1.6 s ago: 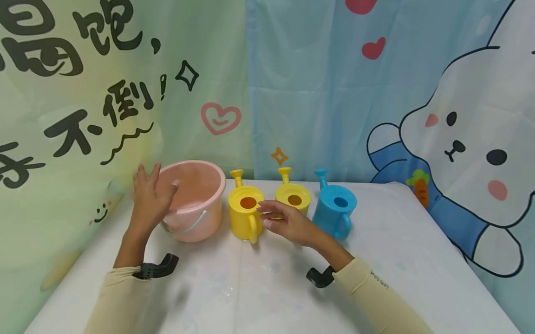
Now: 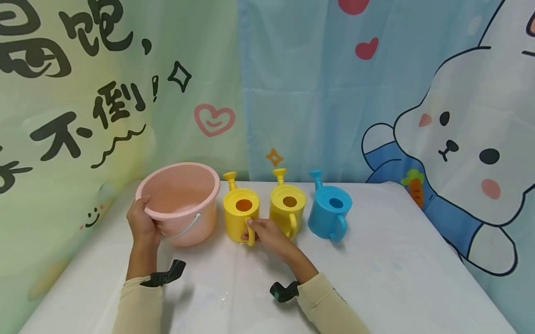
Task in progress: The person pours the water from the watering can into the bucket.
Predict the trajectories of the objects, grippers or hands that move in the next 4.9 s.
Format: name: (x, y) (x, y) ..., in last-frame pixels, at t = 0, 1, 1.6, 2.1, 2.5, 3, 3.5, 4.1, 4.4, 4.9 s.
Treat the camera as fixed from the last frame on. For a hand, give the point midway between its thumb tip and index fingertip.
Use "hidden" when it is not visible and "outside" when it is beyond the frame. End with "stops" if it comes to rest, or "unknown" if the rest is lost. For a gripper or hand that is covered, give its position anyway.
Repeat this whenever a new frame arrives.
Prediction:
yellow watering can: (241, 214) (243, 213) (245, 214) (247, 216) (249, 211) (252, 208) (250, 208) (247, 210) (244, 214) (245, 214)
right hand: (252, 225) (259, 220) (266, 218) (268, 217) (271, 214) (277, 209) unknown

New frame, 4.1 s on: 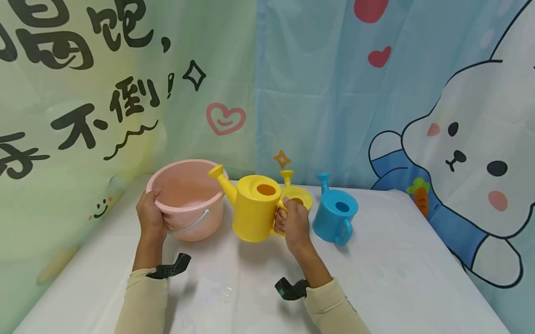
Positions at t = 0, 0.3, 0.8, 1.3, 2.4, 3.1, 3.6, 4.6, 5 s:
right hand: (290, 207) (289, 208) (289, 206) (288, 203) (285, 191) (280, 188) (278, 188) (270, 184) (270, 181)

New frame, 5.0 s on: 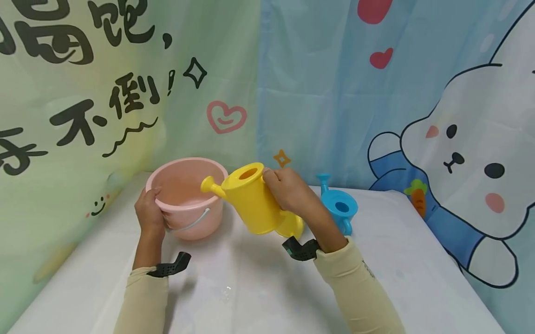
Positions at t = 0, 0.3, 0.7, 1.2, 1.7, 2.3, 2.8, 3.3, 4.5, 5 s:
right hand: (272, 181) (271, 180) (268, 178) (265, 176) (264, 175) (263, 173) (262, 171) stops

